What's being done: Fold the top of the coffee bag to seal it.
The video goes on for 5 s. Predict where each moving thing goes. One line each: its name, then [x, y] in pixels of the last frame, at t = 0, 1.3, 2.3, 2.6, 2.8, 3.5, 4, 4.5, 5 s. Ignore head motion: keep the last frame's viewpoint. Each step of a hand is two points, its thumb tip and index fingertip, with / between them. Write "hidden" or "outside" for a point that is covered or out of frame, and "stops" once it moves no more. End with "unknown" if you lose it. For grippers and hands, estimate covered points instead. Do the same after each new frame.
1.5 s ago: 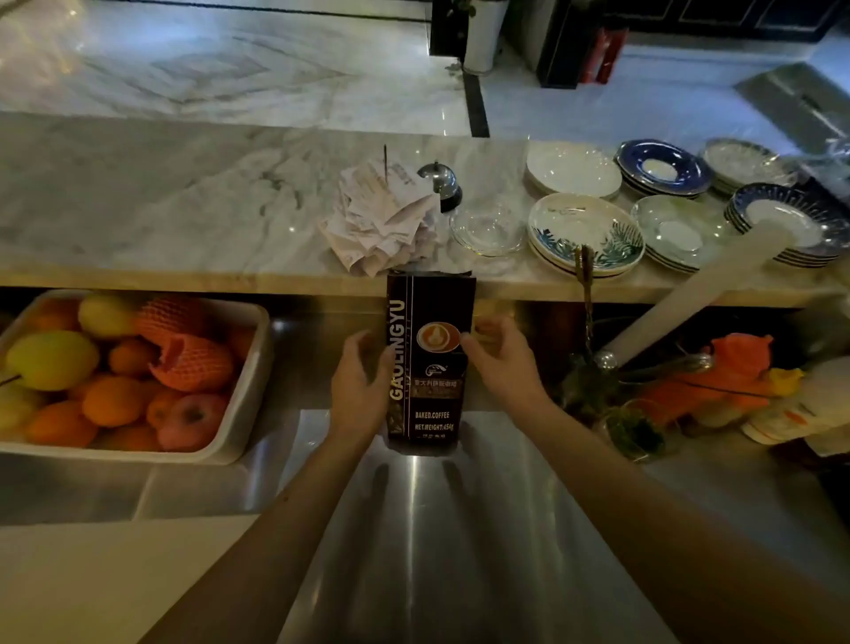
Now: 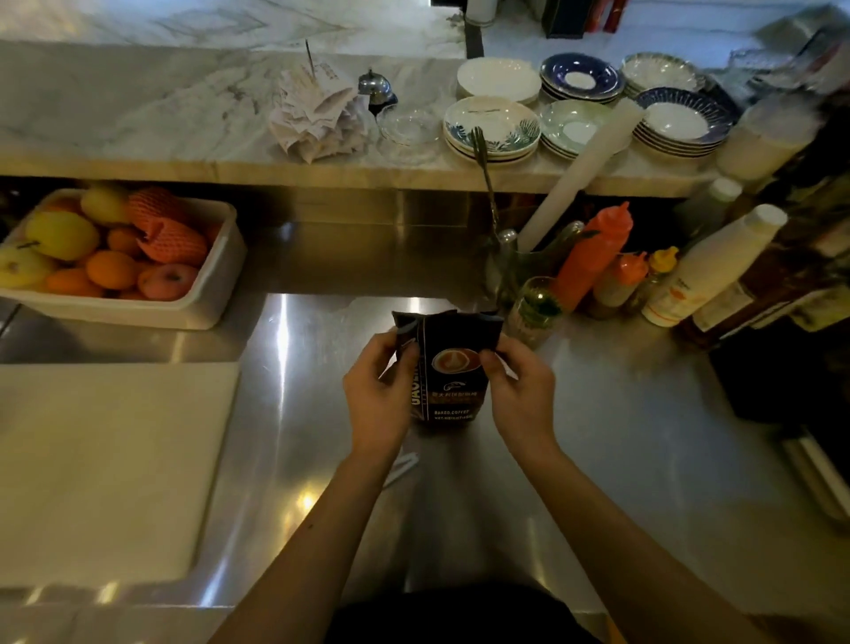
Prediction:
black coffee bag: [449, 369] [481, 413] [482, 415] [481, 413] [479, 416] [477, 414] [473, 414] [473, 415] [483, 408]
left hand: [413, 348]/[418, 336] [464, 377]/[465, 365] [447, 373]/[453, 368] [443, 371]/[449, 367] [440, 377]/[447, 367] [448, 384]/[457, 376] [429, 386]/[440, 375] [444, 393]/[450, 390] [380, 403]/[392, 396]
right hand: [490, 353]/[483, 331] [497, 366]/[491, 354] [511, 354]/[511, 357] [519, 355]/[514, 357] [518, 356]/[513, 357] [502, 370]/[491, 366] [505, 370]/[503, 365] [494, 385]/[486, 367] [538, 377]/[527, 361]

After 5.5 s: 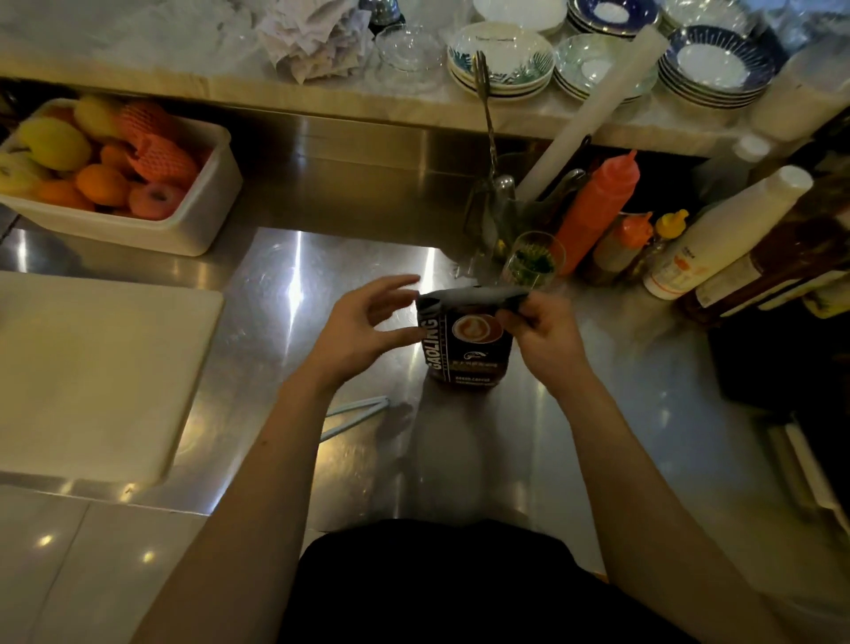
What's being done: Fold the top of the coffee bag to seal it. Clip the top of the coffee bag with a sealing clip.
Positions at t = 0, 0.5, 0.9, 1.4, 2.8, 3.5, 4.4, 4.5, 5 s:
black coffee bag: [467, 339] [457, 354] [456, 359] [454, 356] [431, 336] [426, 342] [219, 393] [213, 396] [251, 396]
light blue sealing clip: [351, 416] [351, 416] [351, 416] [351, 416] [351, 416] [351, 416] [318, 429] [319, 427] [332, 362]
left hand: [421, 335]/[420, 285] [409, 328]/[430, 330] [449, 333]/[446, 323] [456, 323]/[451, 322] [403, 315]/[407, 305] [395, 320]/[397, 313] [182, 395]/[180, 378] [176, 398]/[173, 382] [224, 393]/[222, 381]
right hand: [504, 314]/[490, 296] [510, 338]/[489, 333] [511, 337]/[481, 330] [463, 314]/[465, 315] [463, 318]/[456, 301] [455, 311]/[457, 304] [368, 422]/[363, 415] [373, 418]/[371, 413] [397, 369]/[399, 361]

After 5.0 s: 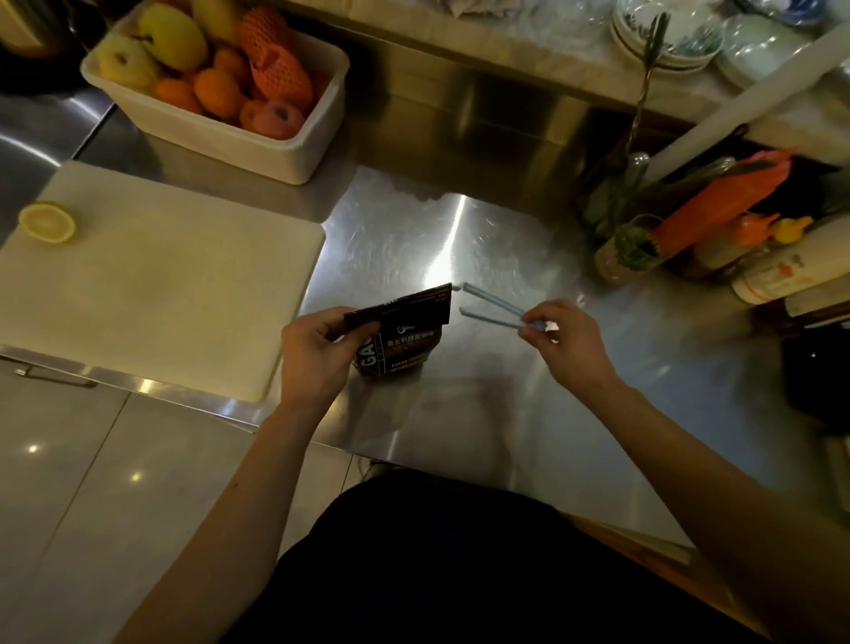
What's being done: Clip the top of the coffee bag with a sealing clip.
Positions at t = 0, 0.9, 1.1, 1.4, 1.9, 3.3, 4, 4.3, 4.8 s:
black coffee bag: [400, 332] [454, 351] [449, 352] [446, 350] [454, 348] [455, 348] [460, 331] [473, 325] [476, 322]
light blue sealing clip: [502, 311] [489, 319] [470, 326] [456, 332] [457, 324] [465, 321] [469, 301] [485, 298] [489, 298]
left hand: [372, 325]/[375, 313] [426, 338]/[426, 322] [422, 341]/[421, 321] [421, 344]/[419, 322] [443, 345]/[426, 316] [429, 330]/[422, 323] [450, 307]/[442, 293] [452, 304]/[455, 288] [445, 312]/[441, 284]
right hand: [521, 329]/[523, 321] [507, 319]/[505, 311] [492, 321]/[495, 294] [475, 326]/[472, 294] [480, 313]/[477, 297] [482, 318]/[477, 295] [474, 303]/[482, 295] [497, 302]/[495, 294] [516, 311]/[514, 285]

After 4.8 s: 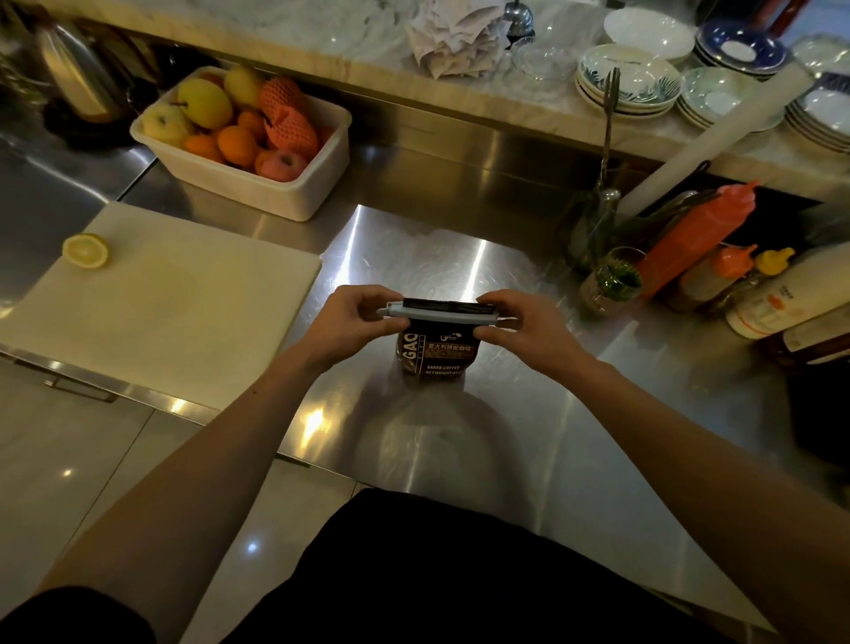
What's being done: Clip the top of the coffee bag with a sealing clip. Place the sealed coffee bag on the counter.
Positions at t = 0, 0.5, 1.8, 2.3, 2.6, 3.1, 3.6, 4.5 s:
black coffee bag: [438, 340] [439, 319] [307, 436] outside hidden hidden hidden hidden
light blue sealing clip: [442, 315] [438, 278] [274, 419] outside hidden hidden hidden hidden
left hand: [406, 328]/[406, 303] [434, 330]/[385, 255] [246, 464]/[224, 443] unknown
right hand: [477, 331]/[477, 306] [459, 321]/[481, 275] [325, 395]/[315, 364] outside unknown

